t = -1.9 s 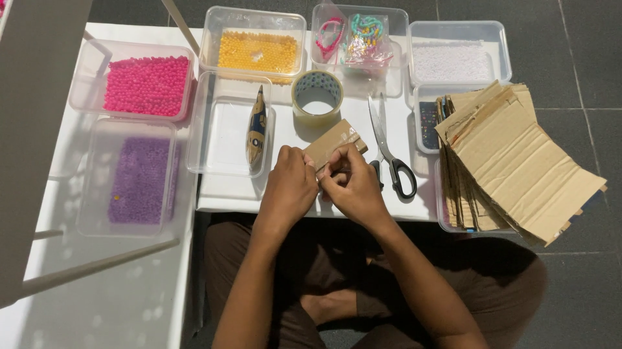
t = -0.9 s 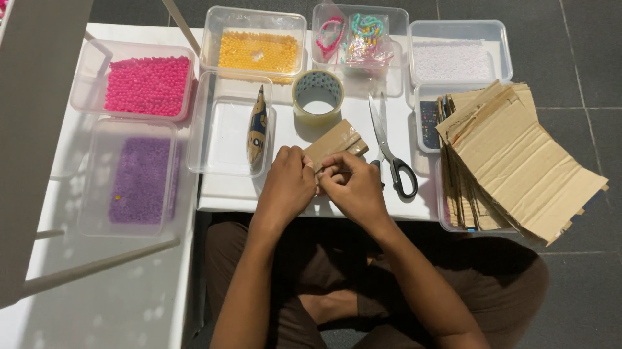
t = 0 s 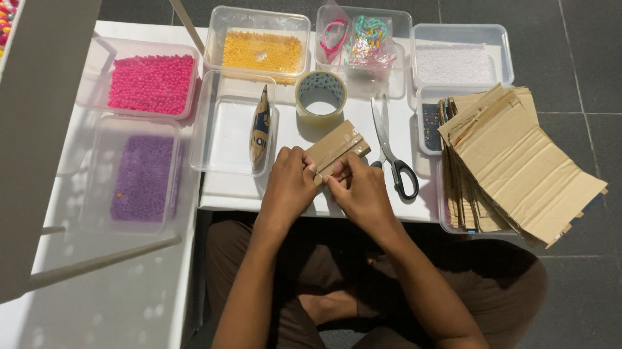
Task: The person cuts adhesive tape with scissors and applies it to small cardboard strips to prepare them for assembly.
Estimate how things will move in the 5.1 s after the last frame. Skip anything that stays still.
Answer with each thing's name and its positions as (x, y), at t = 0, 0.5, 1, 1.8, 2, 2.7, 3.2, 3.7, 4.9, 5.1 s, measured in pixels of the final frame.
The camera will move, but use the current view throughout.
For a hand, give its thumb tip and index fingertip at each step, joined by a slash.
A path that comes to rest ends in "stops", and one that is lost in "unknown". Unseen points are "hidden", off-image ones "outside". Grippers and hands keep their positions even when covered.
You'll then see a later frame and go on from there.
small folded cardboard piece: (336, 149) (336, 148) (338, 148) (342, 150) (338, 148) (336, 151) (335, 151) (332, 150) (327, 157) (327, 159)
left hand: (313, 168)/(309, 169) (314, 166)/(308, 168) (315, 167)/(309, 167) (316, 167)/(311, 169) (314, 166)/(310, 166) (305, 163)/(307, 162) (301, 158)/(302, 158) (311, 159)/(301, 157) (321, 167)/(312, 161) (322, 169)/(316, 166)
right hand: (326, 182)/(336, 176) (326, 181)/(334, 179) (324, 187)/(333, 181) (326, 186)/(341, 182) (326, 184)/(343, 181) (327, 187)/(341, 182) (326, 186)/(339, 180) (332, 183)/(338, 181) (326, 133)/(331, 106) (330, 125)/(329, 117)

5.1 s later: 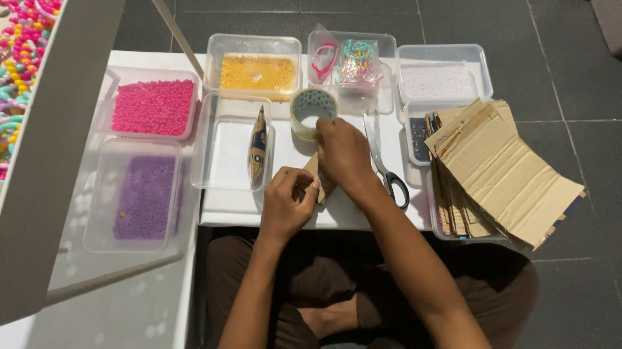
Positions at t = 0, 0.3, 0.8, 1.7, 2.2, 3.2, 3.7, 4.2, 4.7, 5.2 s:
small folded cardboard piece: (321, 174) (323, 173) (342, 166) stops
roll of clear adhesive tape: (314, 114) (315, 104) (337, 144) (340, 144) (344, 143) (342, 158) (344, 155) (350, 156) (360, 153) (362, 154)
left hand: (317, 184)/(312, 181) (319, 187)/(315, 186) (329, 166)/(323, 163) (337, 160)/(323, 138) (332, 157)/(328, 155) (304, 154)/(308, 165) (302, 154)/(309, 161) (312, 158)/(315, 159) (324, 155)/(310, 143) (323, 158)/(304, 161)
right hand: (324, 142)/(323, 135) (327, 137)/(326, 125) (351, 173)/(348, 164) (354, 171)/(349, 162) (352, 169)/(351, 160) (317, 196)/(364, 132) (320, 190)/(368, 131) (330, 183)/(371, 132) (339, 183)/(380, 130) (344, 180)/(382, 130)

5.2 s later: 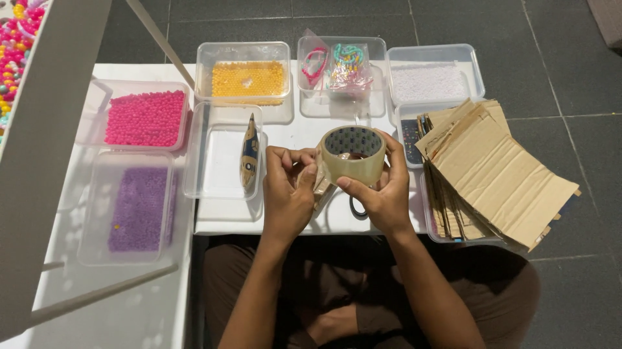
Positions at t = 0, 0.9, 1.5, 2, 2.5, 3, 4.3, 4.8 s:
roll of clear adhesive tape: (352, 157) (353, 156) (328, 132) (319, 123) (312, 113) (318, 117) (315, 130) (310, 130)
black-handled scissors: (370, 186) (370, 186) (370, 186) (374, 173) (341, 191) (331, 200) (317, 186) (318, 186)
left hand: (313, 162)/(293, 166) (314, 167)/(287, 168) (291, 145)/(265, 149) (285, 137)/(259, 143) (273, 133)/(246, 139) (275, 138)/(246, 143) (280, 147)/(253, 148) (277, 146)/(254, 148)
right hand: (334, 184)/(372, 132) (344, 172)/(369, 135) (367, 177)/(384, 159) (372, 200)/(378, 161) (346, 234)/(332, 190) (347, 248)/(333, 218) (327, 211)/(310, 195) (329, 208)/(311, 192)

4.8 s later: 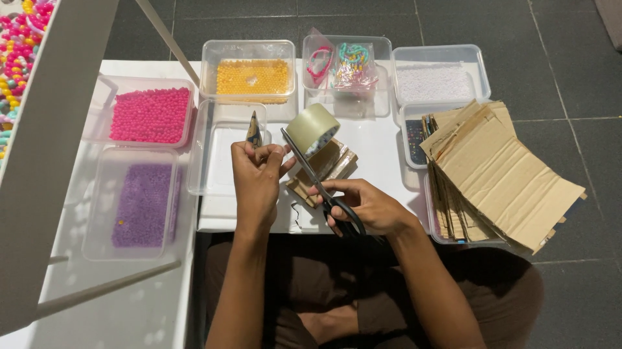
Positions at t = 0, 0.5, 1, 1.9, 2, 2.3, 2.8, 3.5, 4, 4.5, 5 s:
roll of clear adhesive tape: (312, 130) (285, 139) stops
black-handled scissors: (319, 186) (320, 189) (369, 168) stops
short piece of clear tape: hidden (282, 161) (285, 164) (298, 196) (298, 197) (299, 195) (298, 197) (300, 196) stops
left hand: (279, 146)/(256, 147) (275, 155)/(254, 159) (279, 160)/(259, 164) (290, 199)/(271, 185) (290, 199)/(271, 186) (291, 197)/(275, 187) (288, 199)/(280, 188) (293, 199)/(286, 189) (291, 198)/(286, 190) (284, 196)/(285, 183) (286, 198)/(295, 171)
right hand: (330, 208)/(313, 193) (333, 208)/(315, 197) (356, 187)/(376, 162) (306, 198)/(308, 196) (305, 200)/(306, 198) (311, 201)/(310, 204) stops

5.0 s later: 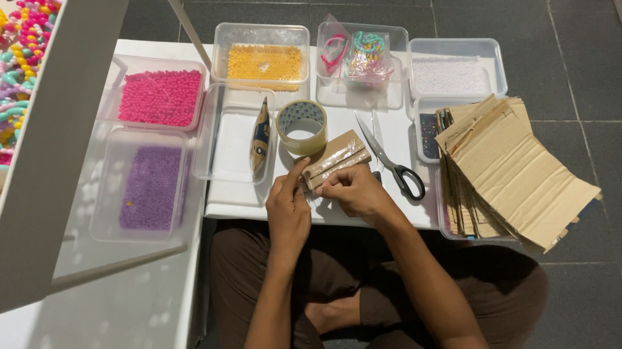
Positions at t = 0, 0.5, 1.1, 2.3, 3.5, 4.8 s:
left hand: (298, 187)/(309, 160) (297, 191)/(312, 168) (301, 178)/(303, 183) (303, 184)/(302, 184) (308, 175)/(309, 177) (314, 172)/(308, 176)

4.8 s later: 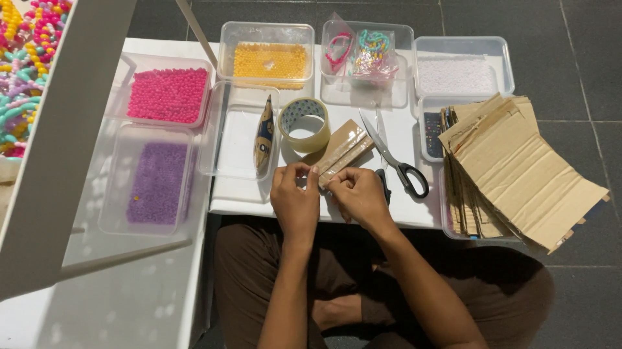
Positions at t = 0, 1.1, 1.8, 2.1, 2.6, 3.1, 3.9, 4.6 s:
small folded cardboard piece: (340, 152) (339, 150) (340, 159) (349, 164) (349, 164) (358, 172) (367, 189) (362, 195)
left hand: (317, 170)/(310, 173) (307, 168)/(297, 164) (312, 172)/(301, 160) (325, 181)/(315, 165) (331, 145)/(306, 119) (340, 159)/(330, 144) (348, 162)/(343, 154) (342, 155)/(341, 154)
right hand: (334, 187)/(331, 191) (337, 183)/(341, 171) (361, 154)/(379, 134) (381, 155)/(385, 145) (355, 194)/(358, 176) (368, 171)/(381, 181) (365, 154)/(365, 176) (356, 161)/(361, 178)

